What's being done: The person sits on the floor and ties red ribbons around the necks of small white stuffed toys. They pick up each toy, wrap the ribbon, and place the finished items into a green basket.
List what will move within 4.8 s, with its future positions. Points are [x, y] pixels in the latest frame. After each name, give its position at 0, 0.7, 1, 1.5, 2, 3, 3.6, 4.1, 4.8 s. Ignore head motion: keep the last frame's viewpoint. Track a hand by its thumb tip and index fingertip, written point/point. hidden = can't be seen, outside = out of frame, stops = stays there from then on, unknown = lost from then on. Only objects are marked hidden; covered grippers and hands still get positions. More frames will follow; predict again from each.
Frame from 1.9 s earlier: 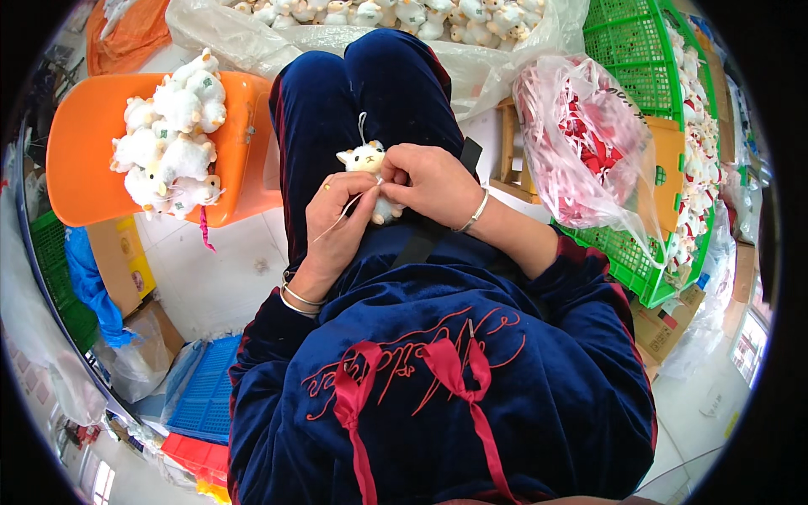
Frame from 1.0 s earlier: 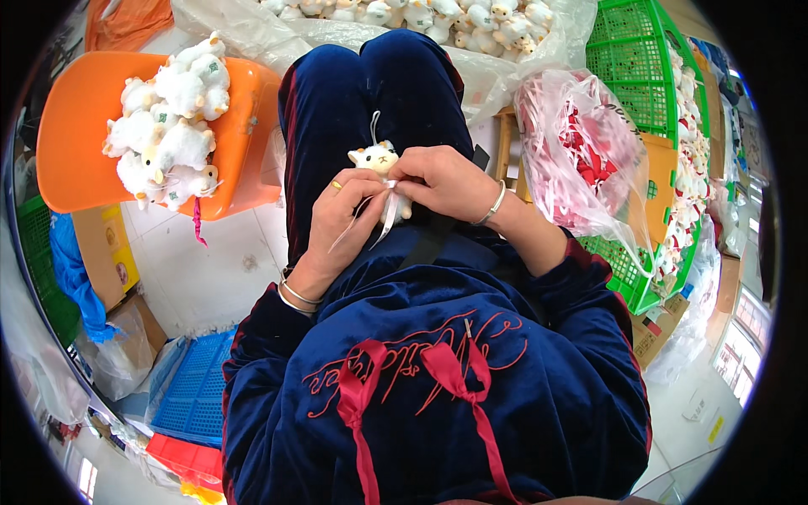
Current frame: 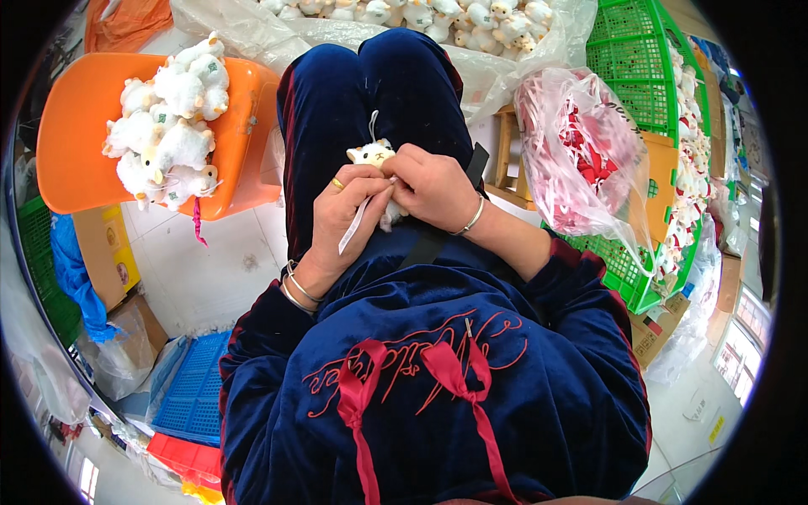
pale pink ribbon: [385, 186] [388, 184] [388, 183] [393, 184] [404, 181] [394, 166] [396, 161] [400, 162] [391, 174]
left hand: [388, 192]/[385, 187] [385, 199]/[381, 194] [383, 196]/[377, 192] [387, 196]/[386, 190] [400, 199]/[402, 189] [393, 192]/[390, 186] [395, 194]/[393, 188] [390, 184]/[389, 175] [387, 184]/[383, 178]
right hand: [392, 181]/[390, 174] [408, 181]/[415, 175] [406, 184]/[414, 177] [399, 187]/[407, 201] [415, 172]/[412, 186] [405, 163]/[393, 156] [401, 147]/[399, 160] [415, 158]/[413, 181] [395, 181]/[396, 172]

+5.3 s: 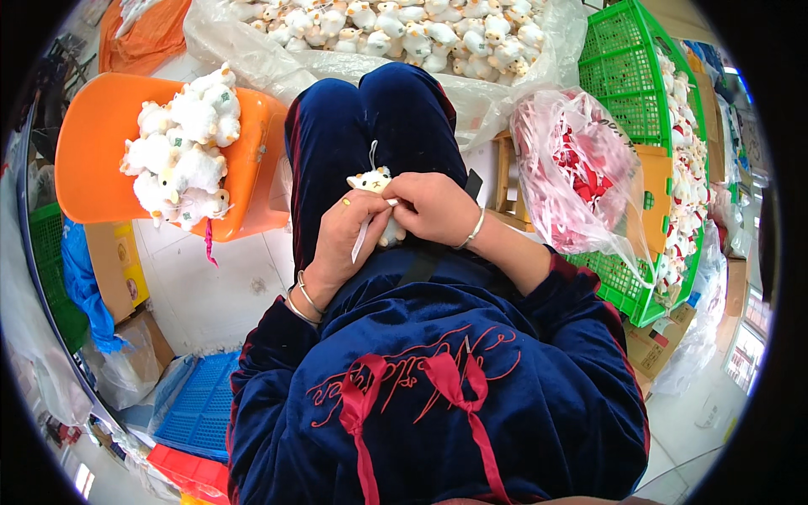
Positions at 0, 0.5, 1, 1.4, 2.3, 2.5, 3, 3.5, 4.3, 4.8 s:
small white plush goat: [381, 202] [385, 206] [377, 210] [375, 205] [381, 205] [382, 205] [385, 199] [387, 201] [396, 202] [399, 202]
pale pink ribbon: [389, 202] [387, 205] [372, 215] [376, 214] [385, 206] [385, 207] [395, 204] [397, 200] [410, 206] [413, 216]
left hand: [388, 214]/[385, 206] [370, 223]/[366, 219] [355, 227]/[345, 225] [377, 229]/[371, 224] [382, 211]/[379, 213] [380, 206]/[376, 204] [392, 213]/[392, 203] [387, 204]/[387, 199] [397, 218]/[400, 209] [402, 222]/[405, 214]
right hand: [393, 207]/[390, 201] [428, 183]/[438, 181] [380, 205]/[387, 207] [376, 219]/[382, 205] [393, 209]/[396, 210] [393, 202]/[398, 206] [395, 194]/[398, 212] [405, 194]/[408, 200] [418, 200]/[416, 223] [414, 207]/[412, 229]

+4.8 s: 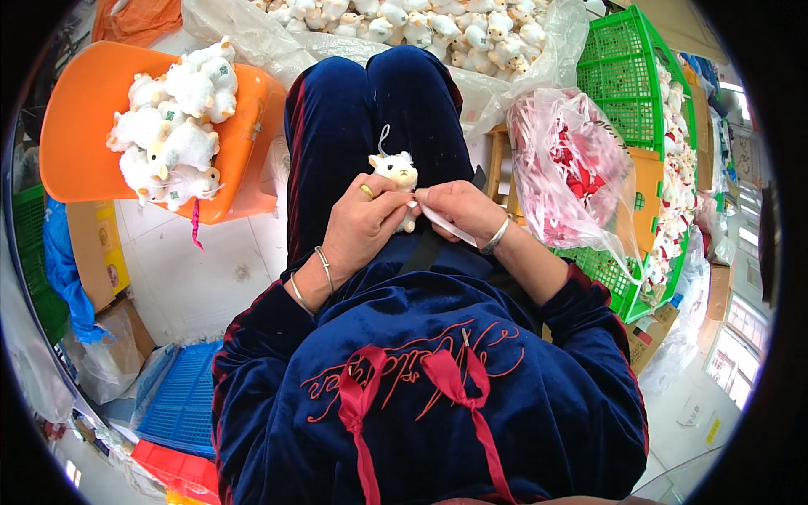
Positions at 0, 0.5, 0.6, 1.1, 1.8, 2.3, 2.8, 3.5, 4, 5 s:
pale pink ribbon: [414, 202] [411, 194] [410, 192] [407, 193] [401, 190] [397, 187] [393, 187] stops
left hand: [403, 207]/[407, 200] [399, 201]/[404, 192] [399, 200]/[403, 191] [401, 200]/[403, 191] [400, 187]/[394, 187] [394, 187]/[393, 179] [390, 187]/[392, 179] [384, 186]/[385, 183] [386, 191]/[381, 187] [385, 198]/[381, 195]
right hand: [415, 193]/[412, 216] [415, 197]/[410, 195] [414, 193]/[408, 190] [413, 179]/[412, 181] [407, 177]/[410, 177] [400, 180]/[402, 177] [402, 188]/[404, 183] [398, 192]/[398, 184] [399, 191]/[400, 183] [397, 198]/[399, 190]

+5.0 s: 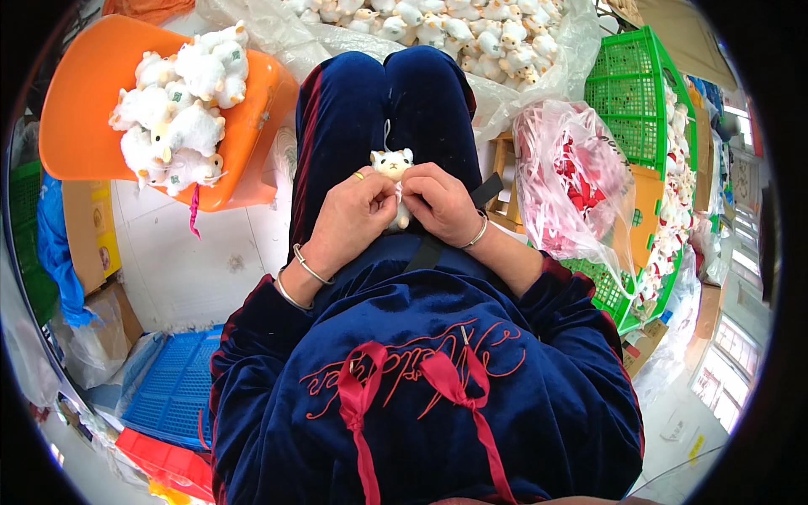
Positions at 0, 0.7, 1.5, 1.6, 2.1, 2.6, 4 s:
left hand: [392, 197]/[388, 194] [386, 196]/[388, 186] [386, 199]/[387, 190] [386, 199]/[386, 190] [394, 194]/[383, 191] [381, 195]/[370, 190] [385, 196]/[381, 180]
right hand: [403, 198]/[407, 190] [403, 198]/[404, 189] [402, 199]/[403, 192] [401, 200]/[403, 192] [402, 199]/[403, 193] [410, 197]/[410, 189] [416, 194]/[417, 175]

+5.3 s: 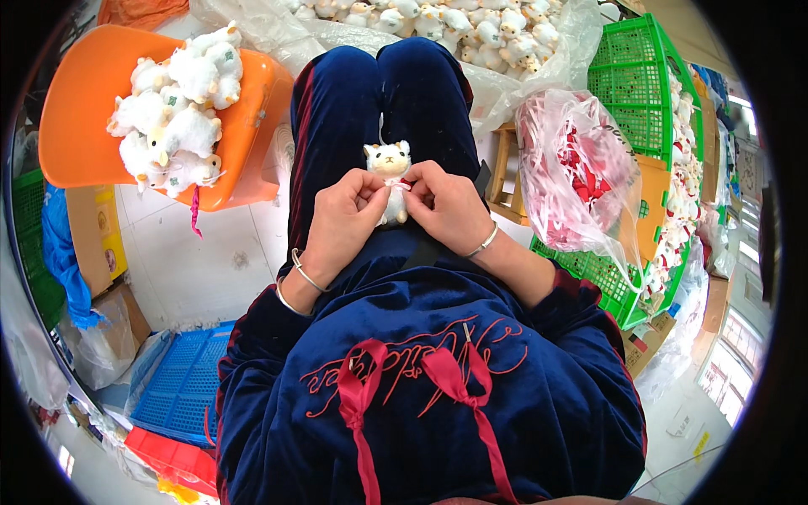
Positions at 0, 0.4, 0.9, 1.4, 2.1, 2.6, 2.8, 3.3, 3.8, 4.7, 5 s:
left hand: [388, 189]/[381, 184] [384, 204]/[378, 198] [379, 203]/[375, 197] [382, 192]/[376, 183] [371, 180]/[370, 181] [379, 211]/[375, 208] [374, 207]/[372, 205] [376, 201]/[376, 201] [382, 179]/[366, 189] [386, 197]/[374, 204] [390, 204]/[376, 206]

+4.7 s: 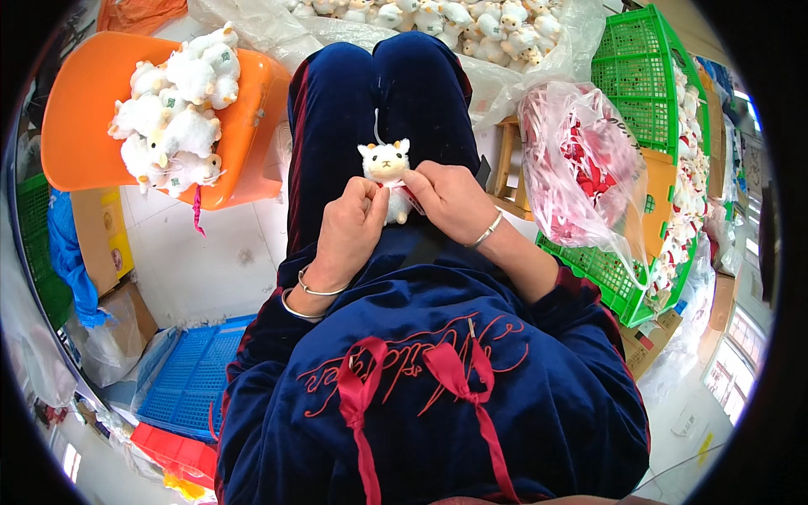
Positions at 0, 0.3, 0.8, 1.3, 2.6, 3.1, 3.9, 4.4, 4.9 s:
small white plush goat: [389, 181] [387, 180] [385, 180] [384, 182] [383, 187] [381, 189] [383, 187] [389, 172] [726, 228]
left hand: [385, 193]/[374, 200] [389, 200]/[375, 203] [377, 198]/[367, 191] [371, 193]/[365, 188] [365, 189]/[372, 201] [371, 191]/[370, 210] [346, 193]/[363, 218] [361, 210]/[365, 200] [355, 190]/[366, 187]
right hand: [407, 175]/[418, 189] [405, 177]/[414, 187] [391, 181]/[402, 188] [394, 181]/[397, 185] [395, 183]/[404, 189] [393, 189]/[402, 193] [412, 186]/[419, 194] [379, 217]/[394, 159] [694, 223]/[688, 208]

